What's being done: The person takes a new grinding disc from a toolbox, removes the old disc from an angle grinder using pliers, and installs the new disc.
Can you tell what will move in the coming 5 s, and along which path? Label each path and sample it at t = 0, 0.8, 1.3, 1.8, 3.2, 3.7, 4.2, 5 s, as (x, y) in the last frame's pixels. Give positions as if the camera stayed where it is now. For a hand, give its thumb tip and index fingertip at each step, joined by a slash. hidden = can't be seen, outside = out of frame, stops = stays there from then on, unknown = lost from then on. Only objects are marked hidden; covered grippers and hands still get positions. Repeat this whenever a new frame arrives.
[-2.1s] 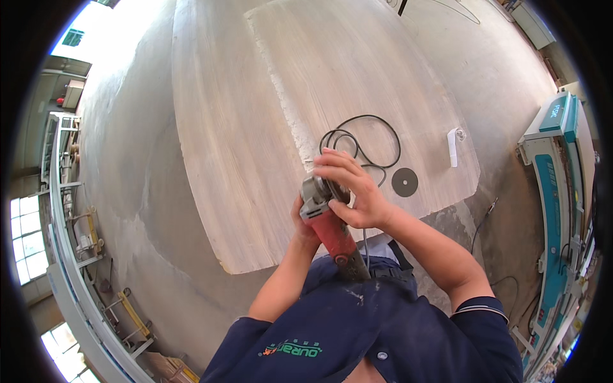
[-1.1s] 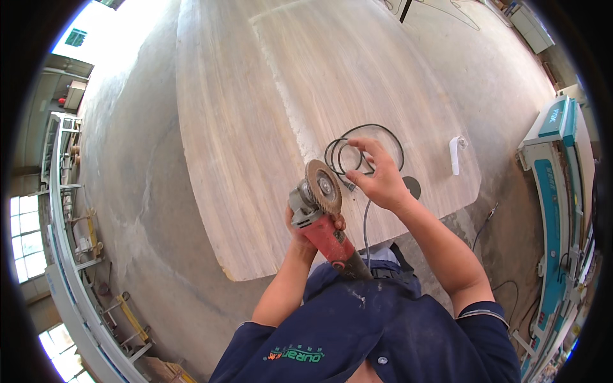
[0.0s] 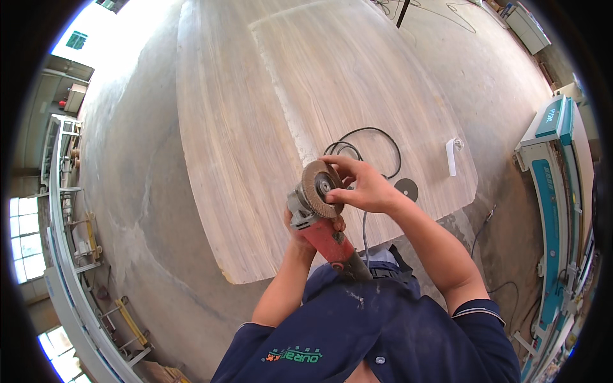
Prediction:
red angle grinder: (328, 238) (316, 237) (313, 240) (347, 227) (531, 282) (528, 249) (531, 210) (559, 164)
brown flap disc: (323, 189) (382, 139) (408, 151) stops
dark cutting disc: (406, 191) (406, 191) (406, 191) (411, 191) (587, 267) (577, 209) (556, 151) (569, 126)
left hand: (282, 202)/(328, 188) (283, 205)/(312, 194) (284, 207)/(299, 195) (327, 183)/(348, 174) (547, 219)/(552, 240) (525, 198)/(539, 214) (521, 161)/(536, 174) (553, 135)/(554, 147)
right hand: (335, 188)/(325, 158) (388, 137)/(385, 138) (444, 221)/(446, 219) (396, 199)/(409, 192) (567, 252)/(564, 245) (552, 207)/(549, 205) (554, 164)/(550, 151) (551, 190)/(548, 186)

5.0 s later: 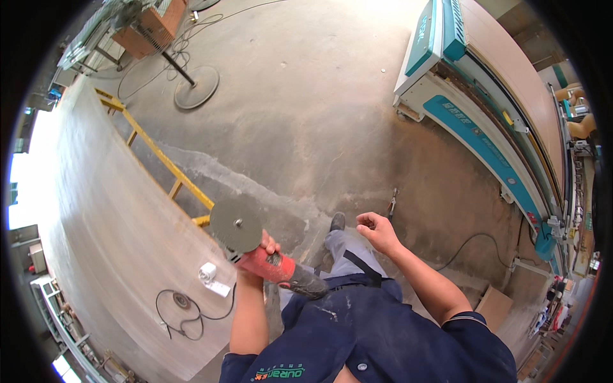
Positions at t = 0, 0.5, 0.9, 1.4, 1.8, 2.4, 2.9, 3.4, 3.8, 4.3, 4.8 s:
red angle grinder: (269, 265) (287, 194) (311, 132) (322, 115) (331, 101) (333, 57) (366, 77) (298, 139) (215, 234) (199, 263) (198, 268)
dark cutting disc: (237, 225) (254, 191) (292, 140) (302, 123) (311, 108) (306, 67) (326, 61) (262, 101) (189, 192) (177, 217) (180, 207)
metal lock nut: (383, 70) (383, 70) (383, 70) (386, 76) (362, 84) (312, 14) (341, 14) (239, 83) (131, 231) (150, 234) (150, 232)
left hand: (234, 244)/(257, 244) (263, 175)/(276, 183) (285, 124)/(301, 129) (309, 116)/(323, 121) (305, 104)/(321, 109) (292, 55)/(317, 47) (305, 59)/(341, 39) (249, 104)/(277, 102) (172, 225)/(177, 199) (162, 264)/(164, 230) (162, 253)/(162, 226)
right hand: (358, 228)/(358, 220) (383, 120)/(382, 118) (386, 85)/(389, 81) (387, 81)/(388, 75) (364, 87)/(364, 87) (319, 24)/(310, 20) (351, 26)/(340, 10) (259, 88)/(245, 71) (147, 233)/(128, 218) (130, 245)/(120, 231) (137, 225)/(147, 222)

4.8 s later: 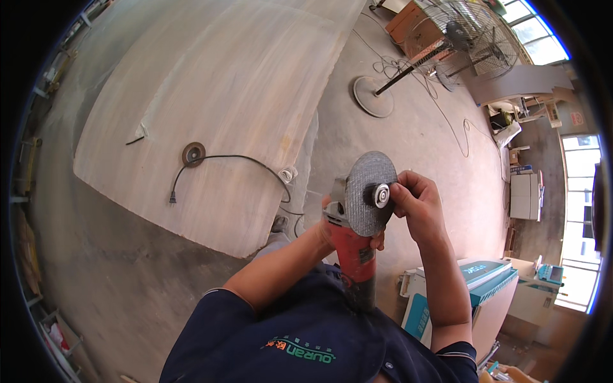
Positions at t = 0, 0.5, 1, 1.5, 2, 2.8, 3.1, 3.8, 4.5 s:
red angle grinder: (354, 251) (352, 238) (348, 235) (348, 237) (353, 233) (361, 234) (360, 232) (353, 231) (264, 225)
dark cutting disc: (371, 193) (373, 181) (368, 177) (376, 180) (389, 182) (404, 183) (401, 182) (389, 177) (240, 176)
metal lock nut: (381, 195) (377, 181) (374, 177) (381, 181) (394, 183) hidden hidden hidden hidden
left hand: (333, 189)/(383, 205) (334, 178)/(378, 192) (328, 172)/(371, 187) (333, 170)/(376, 187) (334, 176)/(381, 193) (358, 174)/(389, 197) (355, 174)/(390, 192) (340, 178)/(374, 191) (205, 218)/(246, 207)
right hand: (391, 184)/(392, 194) (387, 194)/(388, 168) (389, 195)/(389, 177) (379, 209)/(391, 151) (390, 216)/(408, 144) (394, 199)/(410, 146) (396, 196)/(408, 146) (382, 191)/(386, 142) (282, 266)/(273, 237)

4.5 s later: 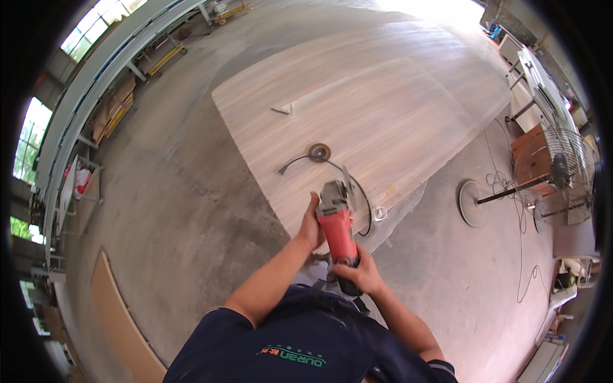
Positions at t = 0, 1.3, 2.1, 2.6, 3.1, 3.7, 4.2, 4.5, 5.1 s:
red angle grinder: (339, 236) (322, 186) stops
dark cutting disc: (349, 189) (318, 168) stops
short pale wire piece: (291, 107) (291, 107) (274, 95) (224, 72) hidden hidden hidden hidden hidden
left hand: (309, 194)/(340, 209) (192, 237)/(194, 241) (200, 136)/(202, 139) (215, 78)/(217, 79) (200, 106)/(201, 105) (165, 152)/(167, 155) (130, 182)/(132, 186) (114, 196)/(117, 200) (94, 204)/(96, 206)
right hand: (335, 267)/(342, 245) (297, 142)/(302, 143) (271, 95)/(273, 92) (222, 68)/(223, 68) (323, 124)/(321, 126) (167, 88)/(168, 87) (66, 130)/(63, 127) (58, 142)/(55, 140) (50, 162)/(49, 158)

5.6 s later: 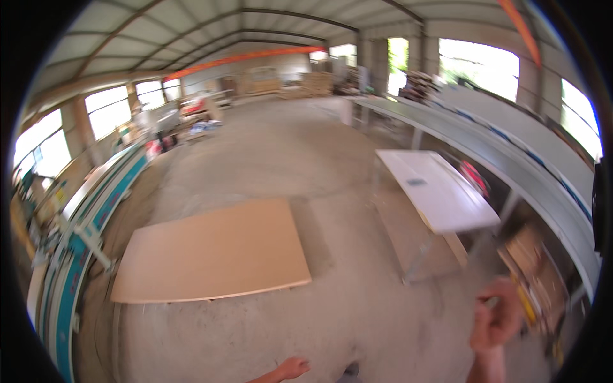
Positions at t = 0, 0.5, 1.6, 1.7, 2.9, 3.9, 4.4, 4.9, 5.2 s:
blue-handled pliers: (416, 182) (416, 182) hidden hidden (256, 376) hidden hidden hidden hidden
left hand: (310, 369)/(307, 364) (317, 360)/(320, 366) (386, 279)/(381, 290) (387, 278)/(381, 288) (293, 365)/(295, 368) outside unknown
right hand: (477, 309)/(488, 295) (410, 238)/(409, 237) (377, 227)/(376, 230) (376, 228)/(375, 232) (289, 358)/(289, 360) unknown

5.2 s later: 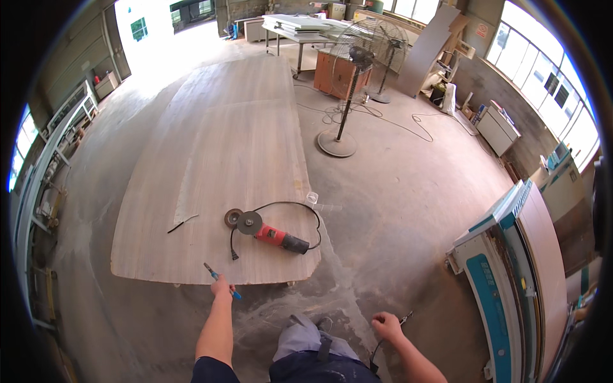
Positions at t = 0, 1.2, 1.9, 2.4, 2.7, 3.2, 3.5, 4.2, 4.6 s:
red angle grinder: (273, 236) (278, 221) (326, 193) (449, 134) (459, 110) (459, 97) (442, 84) (407, 66) (396, 70)
dark cutting disc: (249, 223) (256, 214) (292, 182) (433, 122) (456, 102) (460, 92) (439, 79) (400, 62) (388, 65)
metal lock nut: (249, 222) (256, 216) (290, 183) (421, 117) (454, 103) (459, 93) (438, 80) (400, 62) (388, 65)
blue-handled pliers: (220, 282) (229, 243) (229, 243) (229, 243) hidden hidden hidden hidden hidden
black power cord with plug: (285, 202) (285, 202) (403, 174) (461, 145) (456, 139) (458, 137) (452, 123) (419, 86) (399, 86)
left hand: (220, 272)/(225, 280) (286, 243)/(282, 246) (323, 230)/(307, 233) (429, 167)/(423, 166) (448, 139)/(447, 142) (451, 116)/(450, 121) (437, 102)/(434, 105) (409, 80)/(406, 84) (403, 80)/(401, 85)
right hand: (373, 322)/(374, 318) (293, 221)/(291, 210) (394, 202)/(390, 203) (447, 162)/(443, 165) (449, 154)/(446, 153) (462, 147)/(461, 146) (464, 124)/(463, 123) (418, 84)/(418, 84) (394, 82)/(394, 83)

